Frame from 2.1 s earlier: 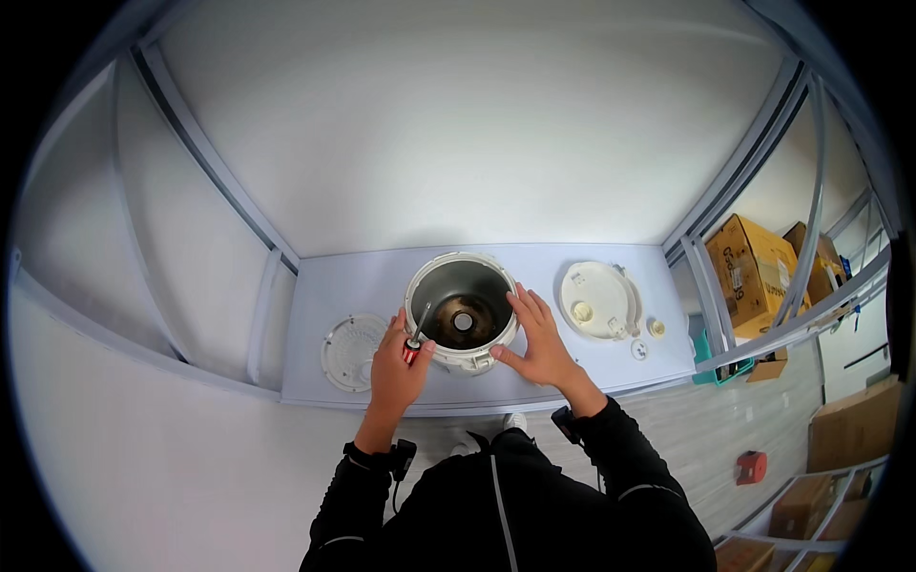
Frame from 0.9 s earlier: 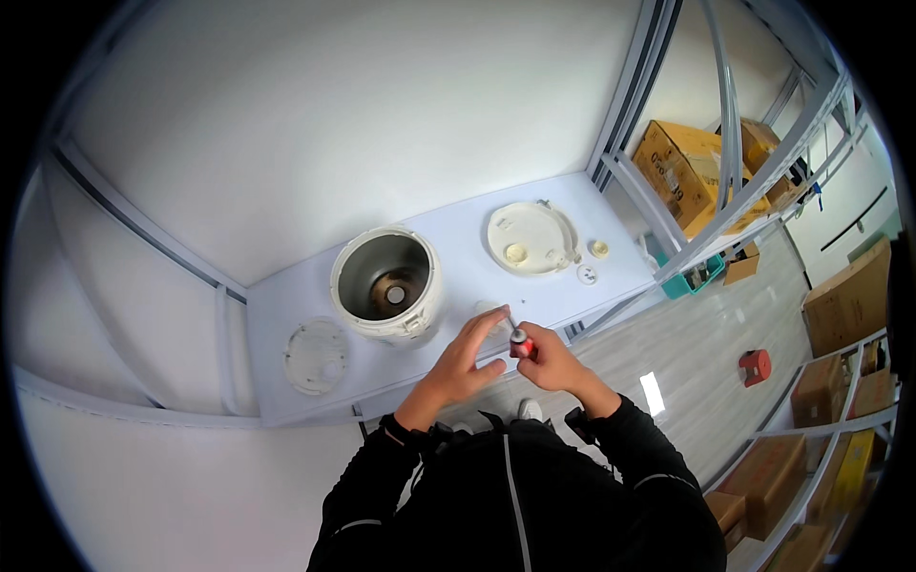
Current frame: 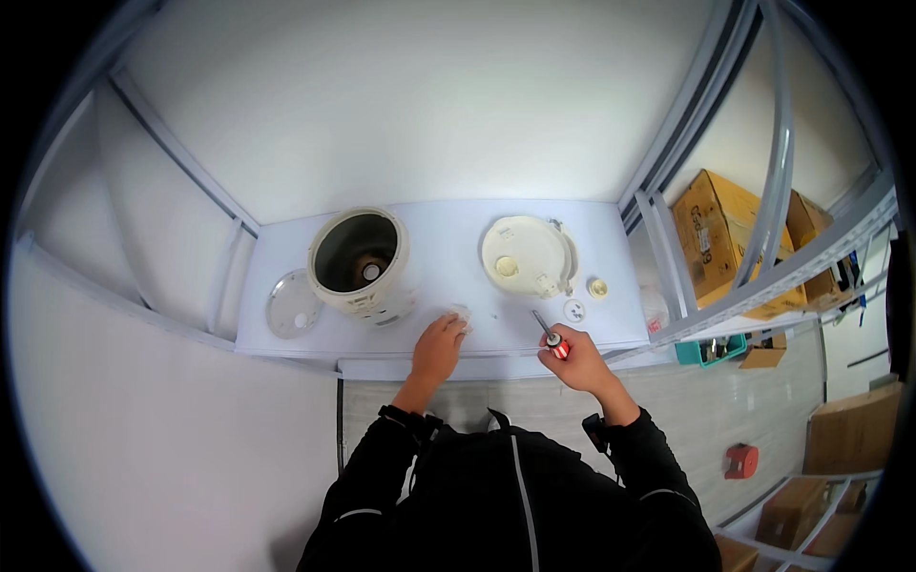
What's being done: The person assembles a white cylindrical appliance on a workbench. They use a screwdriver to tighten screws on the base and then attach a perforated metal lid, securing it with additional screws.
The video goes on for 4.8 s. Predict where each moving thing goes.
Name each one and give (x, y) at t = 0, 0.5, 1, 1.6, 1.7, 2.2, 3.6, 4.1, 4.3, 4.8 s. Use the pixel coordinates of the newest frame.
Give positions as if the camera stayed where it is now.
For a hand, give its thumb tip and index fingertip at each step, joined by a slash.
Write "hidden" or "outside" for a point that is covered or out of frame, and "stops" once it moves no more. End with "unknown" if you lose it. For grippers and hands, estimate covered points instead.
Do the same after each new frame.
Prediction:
screwdriver with red, white and black handle: (554, 340) (471, 324) (425, 324) (430, 317) (431, 316) (430, 310) (504, 300) (541, 304) (562, 313) (607, 344)
small white plastic cover: (458, 316) (432, 324) (394, 326) (396, 321) (398, 321) (398, 317) (437, 300) stops
left hand: (461, 336)/(462, 323) (415, 328)/(421, 320) (375, 326)/(363, 283) (382, 322)/(372, 293) (381, 321)/(372, 294) (382, 317)/(371, 296) (434, 311)/(415, 289) (479, 337)/(479, 315) (497, 333)/(495, 315) (499, 321)/(496, 318)
right hand: (542, 352)/(544, 346) (447, 339)/(449, 309) (402, 329)/(408, 322) (404, 322)/(413, 313) (404, 322)/(414, 313) (405, 318)/(419, 316) (484, 310)/(490, 307) (521, 316)/(527, 313) (541, 328)/(546, 322) (586, 360)/(592, 343)

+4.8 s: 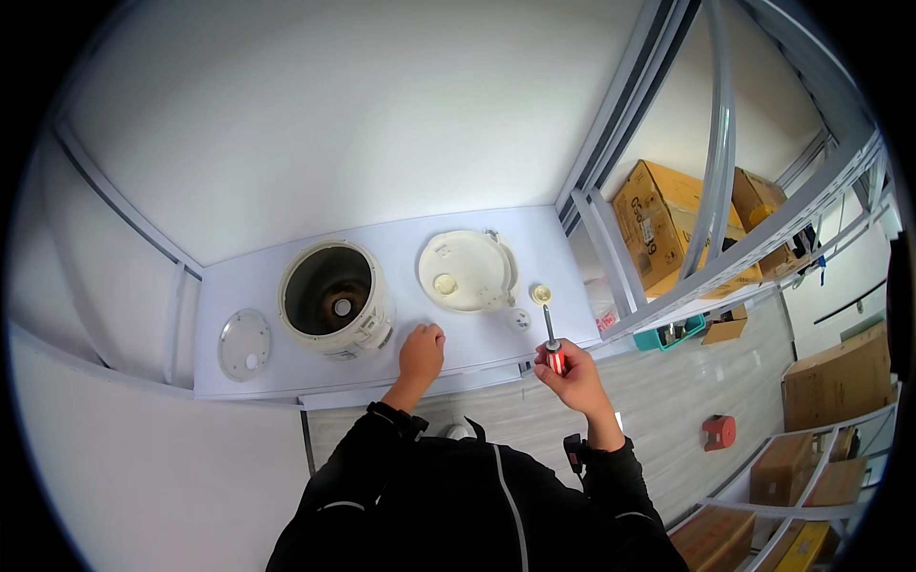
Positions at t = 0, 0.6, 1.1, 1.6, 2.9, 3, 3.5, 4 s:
screwdriver with red, white and black handle: (554, 350) (505, 353) (502, 357) (470, 363) (434, 363) stops
small screw: (446, 324) (453, 312) (451, 320) (413, 335) (386, 331) (387, 331) hidden hidden
left hand: (445, 339)/(442, 336) (444, 314)/(451, 313) (445, 320)/(451, 318) (406, 334)/(414, 332) (399, 340)/(406, 332) (399, 340)/(406, 332) (400, 338)/(405, 335) (409, 349)/(413, 341)
right hand: (535, 369)/(539, 352) (507, 373)/(502, 337) (511, 379)/(504, 344) (491, 386)/(484, 363) (455, 370)/(448, 363) (453, 372)/(448, 362) (458, 378)/(455, 360) (447, 397)/(444, 362)

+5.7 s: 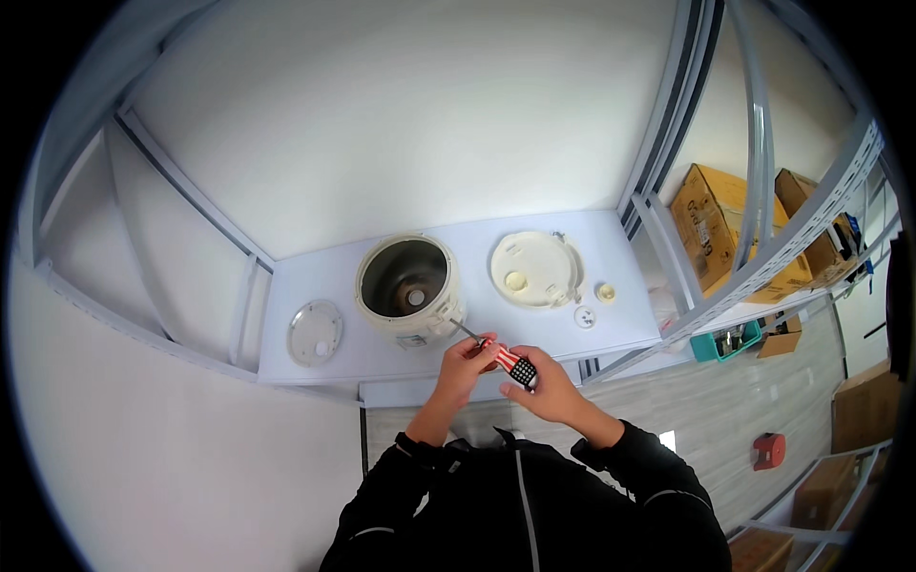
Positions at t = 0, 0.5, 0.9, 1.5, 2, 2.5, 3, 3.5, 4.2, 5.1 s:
screwdriver with red, white and black handle: (504, 357) (498, 357) (499, 355) (514, 356) (565, 313) (513, 306) (423, 328) (361, 341) (363, 331) (350, 309)
round perforated metal lid: (315, 333) (315, 333) (315, 333) (315, 333) (315, 333) (315, 333) (315, 333) (323, 333) (325, 334) (294, 308)
left hand: (492, 345)/(494, 337) (491, 349)/(495, 334) (497, 350)/(499, 341) (477, 339)/(467, 334) (461, 315)/(440, 303) (430, 348)/(413, 321) (338, 359)/(299, 340) (319, 354)/(298, 340) (318, 361)/(306, 343) (286, 342)/(274, 320)
right hand: (507, 376)/(512, 349) (510, 365)/(505, 354) (509, 379)/(507, 352) (529, 380)/(526, 360) (553, 329)/(562, 318) (499, 328)/(503, 319) (402, 344)/(407, 332) (363, 360)/(362, 343) (359, 351)/(359, 337) (339, 331)/(341, 316)

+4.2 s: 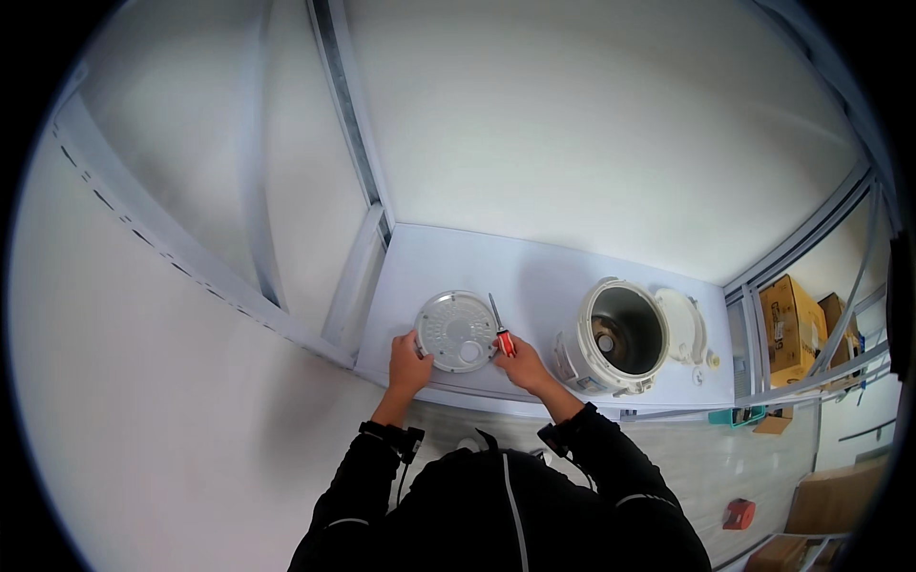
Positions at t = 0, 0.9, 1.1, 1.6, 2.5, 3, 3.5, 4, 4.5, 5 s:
screwdriver with red, white and black handle: (504, 339) (551, 331) (588, 333) (641, 345) (662, 358) (661, 355) stops
round perforated metal lid: (458, 332) (480, 310) (512, 308) (584, 318) (624, 332) stops
left hand: (431, 356)/(415, 331) (441, 343)/(422, 308) (465, 343)/(446, 303) (541, 349)/(522, 302) (580, 356)/(566, 314) (579, 352)/(562, 312) (579, 356)/(565, 313) (585, 362)/(569, 313) stops
right hand: (497, 360)/(495, 343) (531, 351)/(532, 334) (564, 352)/(569, 322) (621, 361)/(631, 333) (651, 368)/(655, 351) (651, 363)/(656, 352) (655, 363)/(657, 349) (655, 364)/(655, 350) (656, 364)/(656, 350) (656, 362)/(654, 341)

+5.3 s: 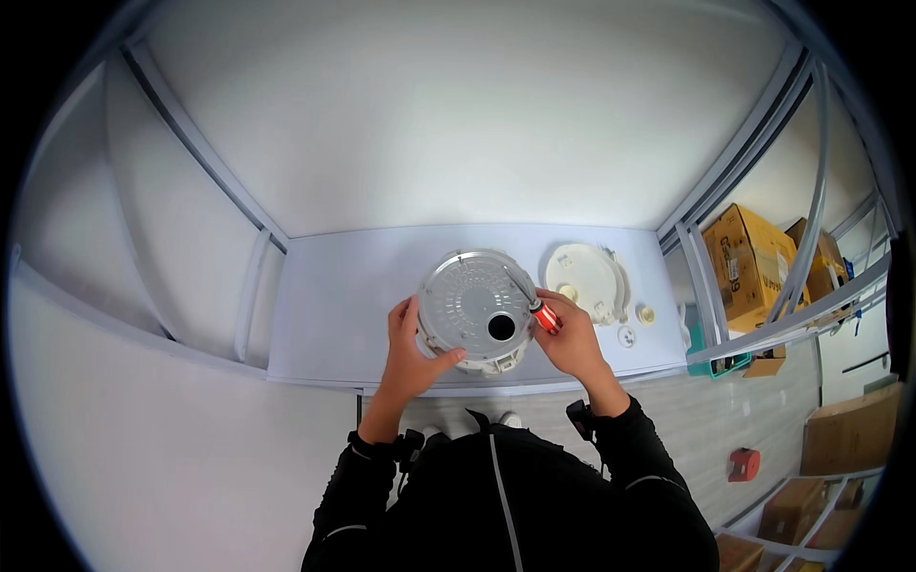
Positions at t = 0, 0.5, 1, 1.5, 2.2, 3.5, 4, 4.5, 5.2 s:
screwdriver with red, white and black handle: (541, 312) (542, 297) (552, 326) (548, 312) (545, 292) (531, 282) (538, 283) (570, 300) (549, 325)
round perforated metal lid: (477, 306) (476, 305) (476, 306) (477, 306) (475, 306) (474, 308) (477, 307) (485, 298) (505, 283)
left hand: (460, 352)/(416, 293) (446, 351)/(414, 311) (430, 315)/(410, 287) (439, 349)/(413, 316) (437, 343)/(412, 315) (431, 345)/(411, 319) (443, 354)/(417, 318) (471, 354)/(432, 317) (500, 338)/(458, 308)
right hand: (537, 326)/(531, 302) (540, 314)/(532, 291) (549, 344)/(541, 316) (541, 328)/(536, 296) (534, 306)/(529, 280) (530, 301)/(521, 286) (531, 303)/(528, 286) (550, 315)/(553, 301) (537, 338)/(537, 321)

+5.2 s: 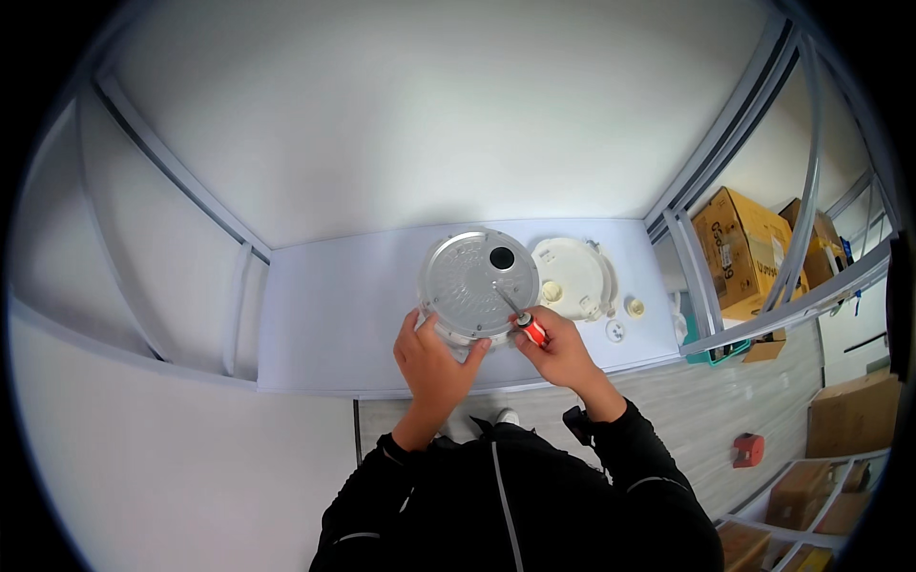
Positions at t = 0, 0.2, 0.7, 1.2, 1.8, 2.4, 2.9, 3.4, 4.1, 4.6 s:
screwdriver with red, white and black handle: (528, 325) (522, 324) (519, 323) (520, 322) (559, 324) (565, 320) (564, 324) (547, 328) (525, 305) (510, 306)
left hand: (479, 341)/(433, 312) (475, 335)/(462, 316) (465, 326)/(463, 328) (473, 316)/(469, 311) (477, 293)/(485, 287) (490, 294)/(496, 290) (490, 318)/(490, 315) (475, 336)/(471, 333) (473, 344)/(470, 327) (470, 338)/(469, 330)
right hand: (517, 339)/(516, 321) (516, 338)/(512, 322) (514, 338)/(506, 320) (517, 341)/(504, 319) (553, 340)/(547, 310) (562, 338)/(555, 307) (562, 342)/(563, 317) (575, 339)/(570, 308) (536, 294)/(547, 263) (493, 314)/(506, 266)

